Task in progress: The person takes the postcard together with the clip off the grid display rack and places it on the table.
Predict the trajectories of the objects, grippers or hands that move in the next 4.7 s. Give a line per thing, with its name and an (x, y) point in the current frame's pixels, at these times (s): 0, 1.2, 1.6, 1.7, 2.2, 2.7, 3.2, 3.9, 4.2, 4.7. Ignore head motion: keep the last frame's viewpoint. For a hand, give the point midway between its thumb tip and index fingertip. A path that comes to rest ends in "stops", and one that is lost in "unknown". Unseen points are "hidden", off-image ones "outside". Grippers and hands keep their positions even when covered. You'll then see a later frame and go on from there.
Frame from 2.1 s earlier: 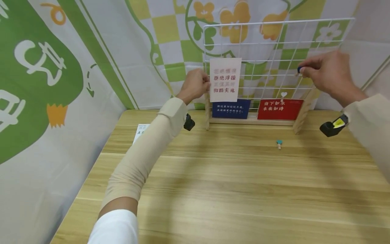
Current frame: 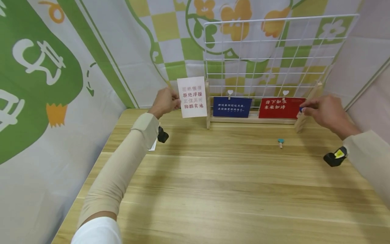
white postcard with red text: (193, 97) (181, 117) (180, 122) (179, 124) (178, 126) (178, 128) (178, 131) (178, 133) stops
dark blue heart clip: (301, 111) (303, 126) (302, 128) (302, 129) (302, 133) (300, 136) (298, 139) (295, 143) stops
left hand: (175, 103) (165, 122) (164, 127) (164, 128) (163, 130) (163, 132) (162, 135) stops
right hand: (294, 109) (296, 123) (296, 126) (295, 127) (295, 130) (293, 133) (291, 136) (288, 140) stops

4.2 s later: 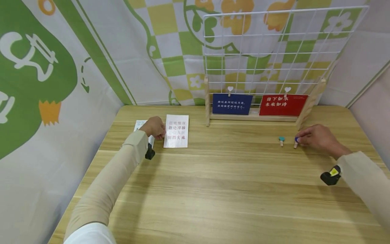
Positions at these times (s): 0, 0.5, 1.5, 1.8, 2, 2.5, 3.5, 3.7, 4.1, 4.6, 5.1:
left hand: (159, 135) (159, 134) (159, 134) (159, 135) (159, 135) (158, 134) (157, 134) (157, 134) (157, 134) (157, 132) (167, 128)
right hand: (289, 139) (288, 140) (288, 139) (289, 140) (290, 140) (289, 139) (289, 139) (289, 139) (290, 139) (292, 132) (287, 128)

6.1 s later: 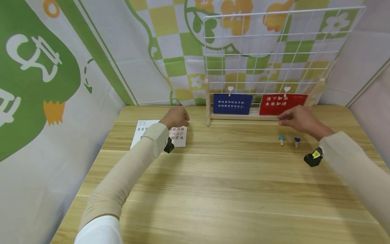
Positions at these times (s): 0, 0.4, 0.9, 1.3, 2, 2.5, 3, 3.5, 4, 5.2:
left hand: (184, 123) (190, 121) (193, 119) (200, 120) (208, 114) (209, 110) (209, 105) (209, 104) (210, 99) (209, 97)
right hand: (271, 121) (266, 119) (257, 114) (252, 112) (241, 105) (234, 98) (228, 93) (225, 89) (224, 92) (224, 89)

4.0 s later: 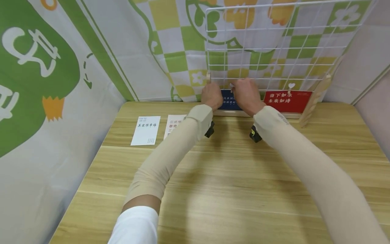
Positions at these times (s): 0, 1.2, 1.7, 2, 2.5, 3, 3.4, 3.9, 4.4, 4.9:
blue postcard: (230, 100) (230, 100) (230, 100) (230, 101) (230, 102) (230, 105) (229, 104) (224, 105) (220, 106) (215, 106)
white heart clip: (232, 87) (231, 86) (232, 87) (232, 87) (232, 87) (234, 86) (240, 86) (254, 88) (268, 92) (279, 97)
left hand: (212, 96) (210, 94) (210, 94) (210, 93) (209, 94) (208, 94) (207, 95) (202, 97) (199, 97) (193, 99)
right hand: (226, 89) (226, 85) (226, 86) (225, 85) (225, 86) (226, 84) (231, 84) (247, 86) (261, 89) (273, 93)

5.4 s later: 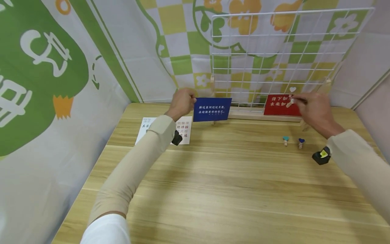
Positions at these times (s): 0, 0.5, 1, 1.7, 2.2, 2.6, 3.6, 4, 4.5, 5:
blue postcard: (212, 109) (203, 110) (189, 113) (170, 118) (160, 122) (151, 129) (142, 144) (137, 149) (133, 155) (134, 159)
white heart clip: (291, 102) (298, 107) (307, 110) (314, 127) (315, 133) (315, 139) (314, 146) stops
left hand: (190, 103) (180, 104) (166, 109) (146, 119) (136, 126) (128, 136) (116, 154) (113, 161) (110, 172) (113, 183)
right hand: (285, 99) (292, 103) (302, 108) (309, 124) (309, 129) (309, 135) (308, 143) stops

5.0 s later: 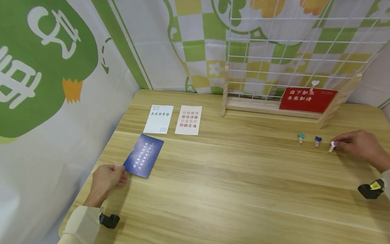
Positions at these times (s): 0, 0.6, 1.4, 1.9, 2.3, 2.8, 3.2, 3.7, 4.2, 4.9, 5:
blue postcard: (144, 156) (146, 156) (150, 156) (154, 159) stops
left hand: (121, 171) (124, 174) (124, 174) (134, 159) (160, 141) (188, 129) (201, 123) (216, 118) (232, 113) (245, 106) (246, 106)
right hand: (325, 142) (325, 143) (327, 141) (327, 135) (331, 128) (325, 118) (324, 115) (321, 111) (318, 109) (317, 103) (317, 103)

